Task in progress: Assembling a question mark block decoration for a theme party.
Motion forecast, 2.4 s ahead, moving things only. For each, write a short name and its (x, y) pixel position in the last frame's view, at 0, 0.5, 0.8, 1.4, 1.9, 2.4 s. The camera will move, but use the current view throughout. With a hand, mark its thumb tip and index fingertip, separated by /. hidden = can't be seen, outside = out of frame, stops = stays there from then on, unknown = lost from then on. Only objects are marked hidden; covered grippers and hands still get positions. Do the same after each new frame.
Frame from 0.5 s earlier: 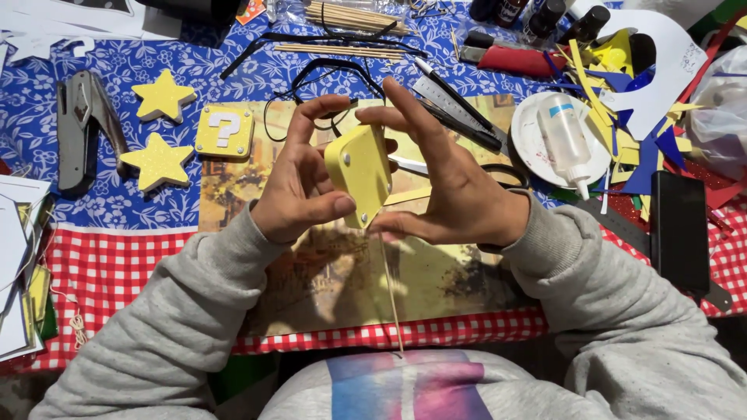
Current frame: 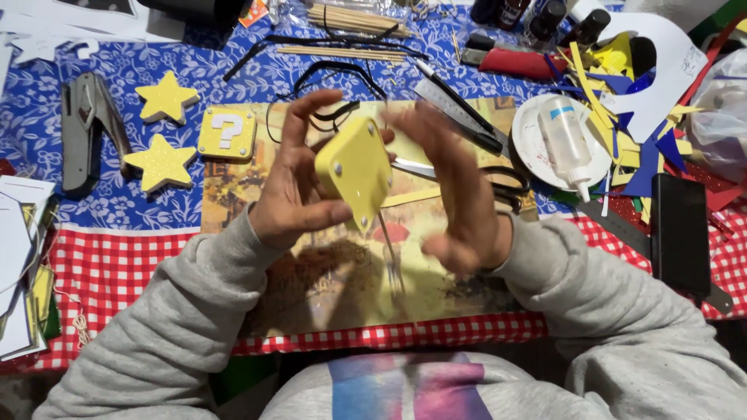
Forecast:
yellow question mark block on a wooden skewer: (356, 173) (366, 187) (354, 168) (319, 104) (325, 111) (348, 149)
left hand: (348, 212)/(332, 94) (353, 225)/(354, 111) (341, 196)/(345, 98) (286, 146)/(268, 66) (341, 177)/(262, 63) (354, 200)/(312, 93)
right hand: (412, 264)/(416, 125) (432, 241)/(431, 121) (424, 170)/(446, 89) (371, 187)/(366, 197) (372, 190)/(361, 205) (394, 192)/(392, 93)

